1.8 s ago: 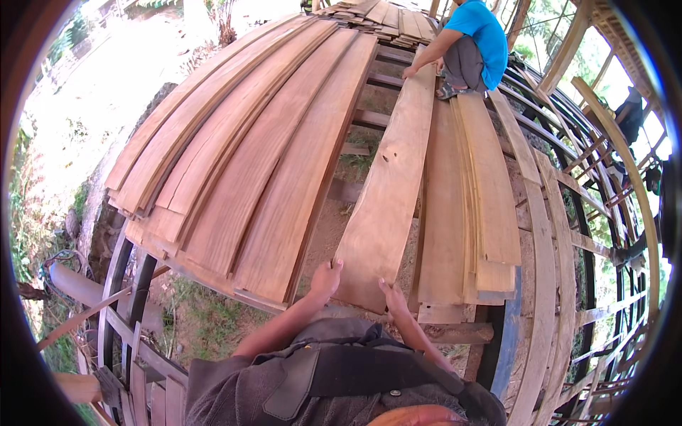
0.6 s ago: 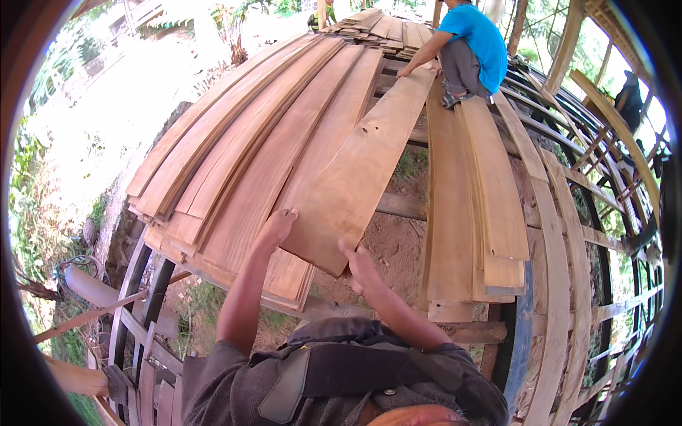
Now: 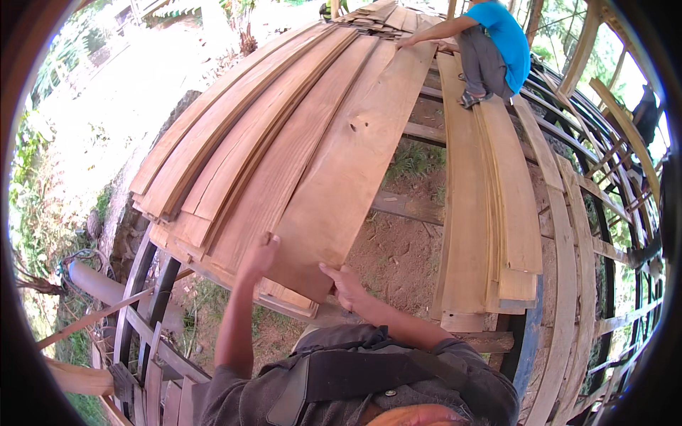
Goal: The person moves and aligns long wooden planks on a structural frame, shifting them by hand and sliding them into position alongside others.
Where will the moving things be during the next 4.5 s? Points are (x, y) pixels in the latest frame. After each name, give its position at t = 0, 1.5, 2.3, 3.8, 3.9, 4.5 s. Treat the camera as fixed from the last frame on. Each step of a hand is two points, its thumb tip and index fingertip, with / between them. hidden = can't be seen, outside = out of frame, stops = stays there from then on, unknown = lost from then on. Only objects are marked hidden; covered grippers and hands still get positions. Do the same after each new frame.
pale wooden plank with knot holes: (359, 152) (325, 173) (317, 175) (317, 167) (321, 169) (329, 168)
left hand: (277, 236)/(273, 237) (275, 278)/(265, 265) (292, 294)/(290, 270) (250, 261)/(245, 244) (246, 260)/(239, 244) (226, 269)/(210, 260)
right hand: (322, 265)/(320, 265) (315, 272)/(327, 261) (314, 262)/(341, 248) (351, 265)/(368, 259) (318, 264)/(338, 252) (318, 268)/(336, 256)

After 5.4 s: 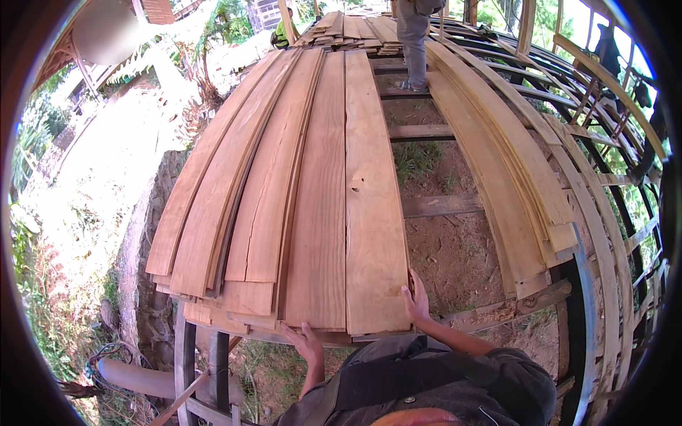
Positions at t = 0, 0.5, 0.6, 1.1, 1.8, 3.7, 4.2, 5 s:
plain tan wooden plank: (524, 144) (524, 144) (524, 144) (524, 144) (524, 144) (540, 180) (543, 194) (544, 187)
right hand: (405, 287)/(414, 271) (407, 285)/(415, 269) (408, 283)/(416, 269) (460, 347)/(453, 341) (562, 222)/(570, 214) (566, 221)/(568, 224) (568, 227)/(572, 226) (577, 245)/(578, 243)

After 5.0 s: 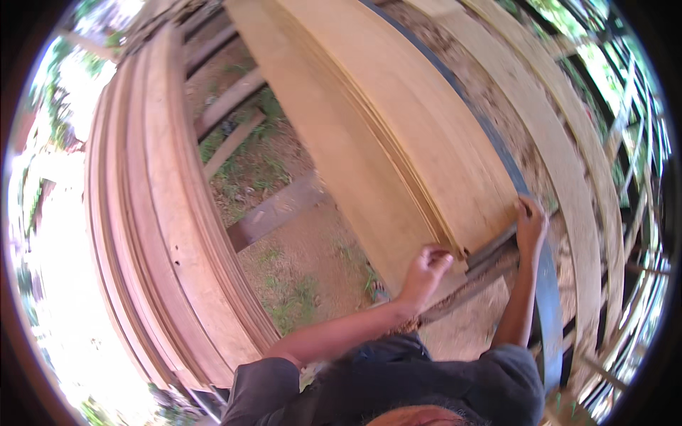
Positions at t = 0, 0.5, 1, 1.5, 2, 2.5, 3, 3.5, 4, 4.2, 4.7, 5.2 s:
plain tan wooden plank: (426, 122) (385, 73) (318, 98) (318, 99) (319, 92) (250, 200) (224, 316) (237, 291) (227, 252) (224, 256) (236, 326) (224, 305)
left hand: (446, 255)/(443, 249) (466, 227)/(455, 228) (367, 258)/(364, 255) (333, 241)/(343, 236) (334, 237)/(342, 246) (239, 329)/(251, 325) (233, 401)/(242, 396) (247, 409)/(257, 404) (258, 416)/(272, 411) (260, 416)/(274, 415) outside/(275, 425) (262, 424)/(277, 418)
right hand: (519, 202)/(521, 196) (512, 205)/(514, 197) (436, 253)/(442, 240) (406, 229)/(407, 210) (397, 214)/(403, 201) (297, 314)/(296, 307) (264, 391)/(270, 382) (267, 351)/(279, 353) (236, 196)/(246, 193) (241, 204)/(253, 200) (218, 238)/(232, 230) (213, 238)/(232, 219)

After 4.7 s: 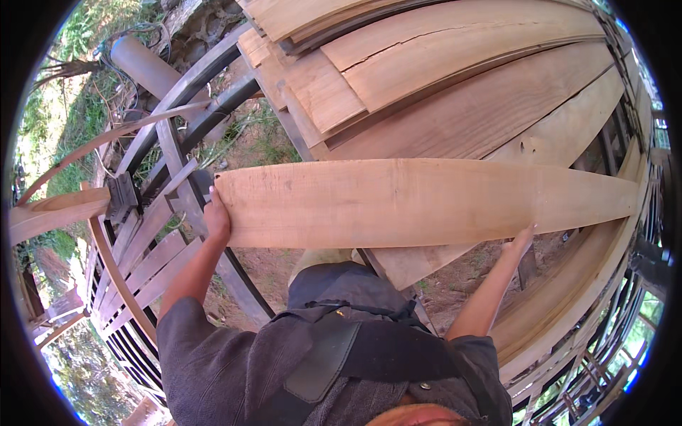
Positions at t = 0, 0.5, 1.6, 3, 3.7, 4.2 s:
plain tan wooden plank: (437, 200) (480, 203) (484, 137) (507, 117) (498, 112) (509, 111)
left hand: (213, 188)/(222, 203) (222, 190)/(232, 200) (219, 252)/(227, 259) (336, 188)/(348, 185) (310, 182)/(316, 181) (314, 157)/(326, 149)
right hand: (537, 221)/(527, 217) (543, 225)/(540, 231) (517, 143)/(535, 146) (497, 169)/(504, 169) (467, 155)/(497, 159) (470, 155)/(497, 154)

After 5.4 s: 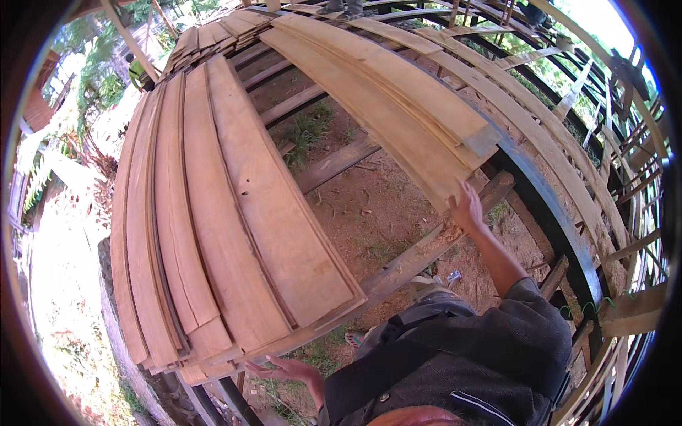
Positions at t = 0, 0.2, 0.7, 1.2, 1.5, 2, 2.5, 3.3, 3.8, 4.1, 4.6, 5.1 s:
wooden plank with gray end: (410, 80) (407, 81) (378, 102) (320, 157) (317, 171) (275, 195) (263, 202) (274, 209) (263, 201) (248, 180) stops
wooden plank with blue dot: hidden hidden (383, 71) (383, 71) (383, 71) (383, 71) (383, 71) (383, 71) (383, 71) (383, 71) (410, 95) (398, 89)
left hand: (265, 356)/(247, 362) (313, 300)/(298, 295) (431, 173)/(426, 184) (329, 290)/(324, 295) (339, 343)/(343, 349) (332, 358)/(340, 363) (313, 345)/(323, 352) (311, 337)/(308, 342) (298, 322)/(294, 336) (333, 259)/(315, 264) (436, 147)/(432, 150) (437, 146)/(436, 150)
right hand: (449, 197)/(455, 176) (479, 141)/(485, 128) (458, 154)/(465, 157) (361, 153)/(354, 158) (342, 175)/(337, 170) (298, 195)/(294, 189) (276, 190)/(274, 184) (280, 176)/(276, 157) (393, 222)/(378, 210) (457, 136)/(459, 122) (465, 133)/(472, 127) (462, 130)/(467, 123)

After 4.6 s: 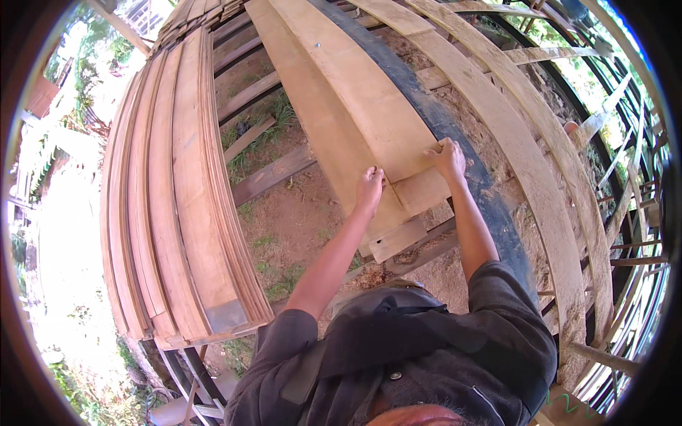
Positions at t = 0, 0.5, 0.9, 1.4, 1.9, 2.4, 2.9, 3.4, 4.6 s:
wooden plank with blue dot: (368, 94) (353, 86) (351, 79) (329, 78) (292, 114) (257, 229) (241, 265) (231, 272) (215, 256)
left hand: (380, 171)/(379, 170) (386, 166)/(384, 172) (385, 168)/(381, 168) (349, 162)/(344, 173) (292, 215)/(297, 224) (259, 362)/(267, 365) (233, 363)/(248, 369) (239, 374)/(250, 379) (259, 382)/(268, 384)
right hand: (429, 153)/(443, 144) (424, 150)/(435, 140) (425, 146)/(435, 138) (404, 158)/(409, 156) (373, 190)/(373, 188) (274, 261)/(277, 258) (272, 304)/(281, 304) (279, 359)/(282, 353) (288, 366)/(287, 356)

